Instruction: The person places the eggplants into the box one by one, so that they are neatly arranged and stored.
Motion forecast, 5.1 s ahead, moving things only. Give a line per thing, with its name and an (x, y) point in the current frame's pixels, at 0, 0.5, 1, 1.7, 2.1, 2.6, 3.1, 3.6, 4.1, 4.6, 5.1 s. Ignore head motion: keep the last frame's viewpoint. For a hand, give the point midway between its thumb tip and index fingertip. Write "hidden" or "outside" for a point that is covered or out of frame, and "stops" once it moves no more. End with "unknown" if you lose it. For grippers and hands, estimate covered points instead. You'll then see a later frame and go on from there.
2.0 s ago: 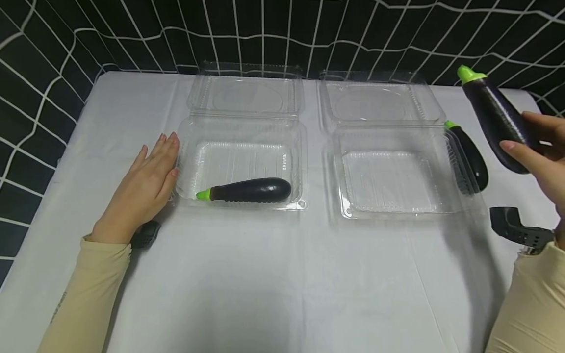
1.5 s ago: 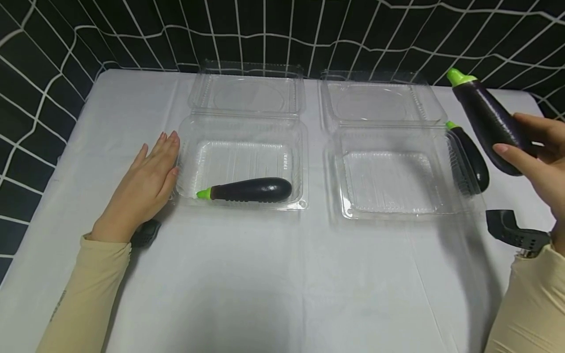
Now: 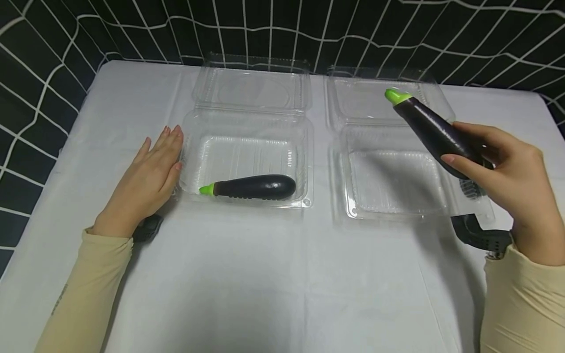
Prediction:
dark purple eggplant with green stem: (435, 133) (420, 132) (400, 130) (381, 130) (370, 129) (352, 131) (334, 135) (318, 138) (298, 146) (277, 157) (261, 166)
right hand: (446, 145) (431, 143) (416, 142) (398, 143) (389, 144) (374, 145) (357, 147) (344, 149) (326, 156) (307, 164) (291, 171)

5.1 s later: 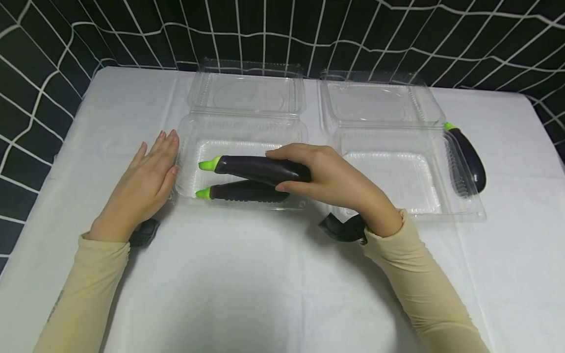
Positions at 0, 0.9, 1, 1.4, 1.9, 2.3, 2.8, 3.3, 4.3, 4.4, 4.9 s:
right hand: (286, 173) (276, 172) (275, 171) (279, 169) (285, 165) (285, 164) (284, 168) (284, 167) (306, 133) (311, 125) (321, 101)

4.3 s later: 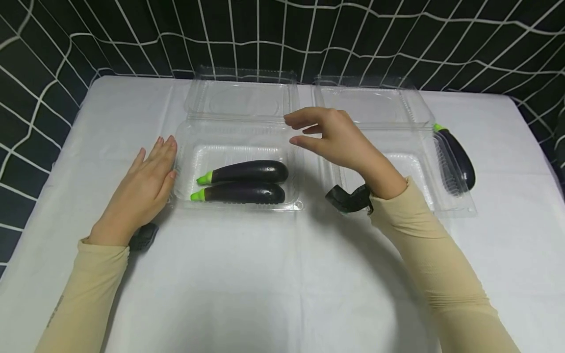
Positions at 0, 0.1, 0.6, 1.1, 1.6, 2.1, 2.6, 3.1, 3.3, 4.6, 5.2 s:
clear plastic clamshell box: (239, 141) (239, 141) (239, 141) (239, 141) (239, 141) (239, 142) (241, 135) (240, 126) (240, 125) (237, 114) (238, 113)
right hand: (300, 135) (305, 127) (314, 105) (313, 105) (310, 109) (310, 111) (312, 104) (313, 95) (313, 93) (319, 52) (319, 47)

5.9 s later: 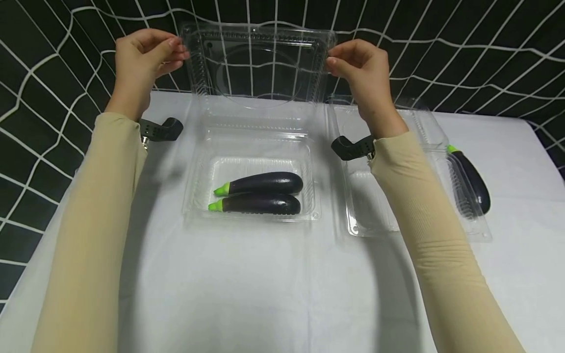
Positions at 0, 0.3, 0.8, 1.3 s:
left hand: (204, 57) (202, 48) (201, 46) (197, 46)
right hand: (337, 69) (337, 70) (345, 55) (341, 56)

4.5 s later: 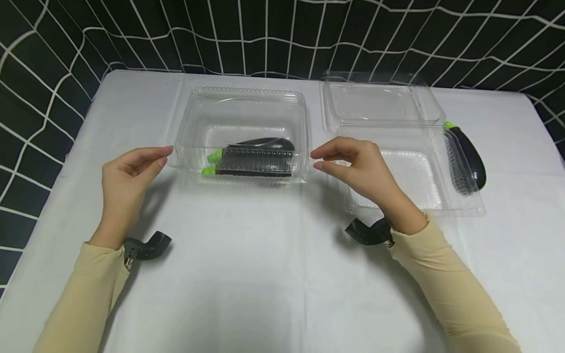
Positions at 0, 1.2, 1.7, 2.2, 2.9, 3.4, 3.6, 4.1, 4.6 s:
clear plastic clamshell box: (244, 136) (243, 138) (241, 139) (240, 137) (231, 132) stops
left hand: (191, 156) (202, 175) (202, 174) (201, 173) (192, 165) (190, 163) (190, 165) (241, 202) (329, 200)
right hand: (323, 161) (317, 171) (316, 171) (315, 171) (306, 168) (307, 166) (316, 163) (366, 157) (430, 151)

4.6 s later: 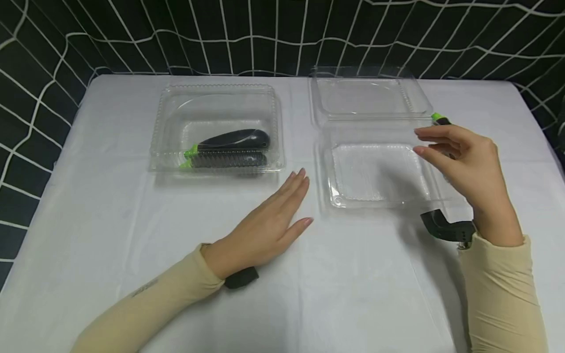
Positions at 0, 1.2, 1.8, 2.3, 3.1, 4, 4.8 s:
dark purple eggplant with green stem: (445, 124) (445, 124) (462, 142) (461, 142) (467, 138) (485, 124) (468, 126)
left hand: (317, 196) (343, 161) unknown
right hand: (416, 144) (461, 153) (458, 154) (458, 154) (463, 153) (480, 142) (459, 146)

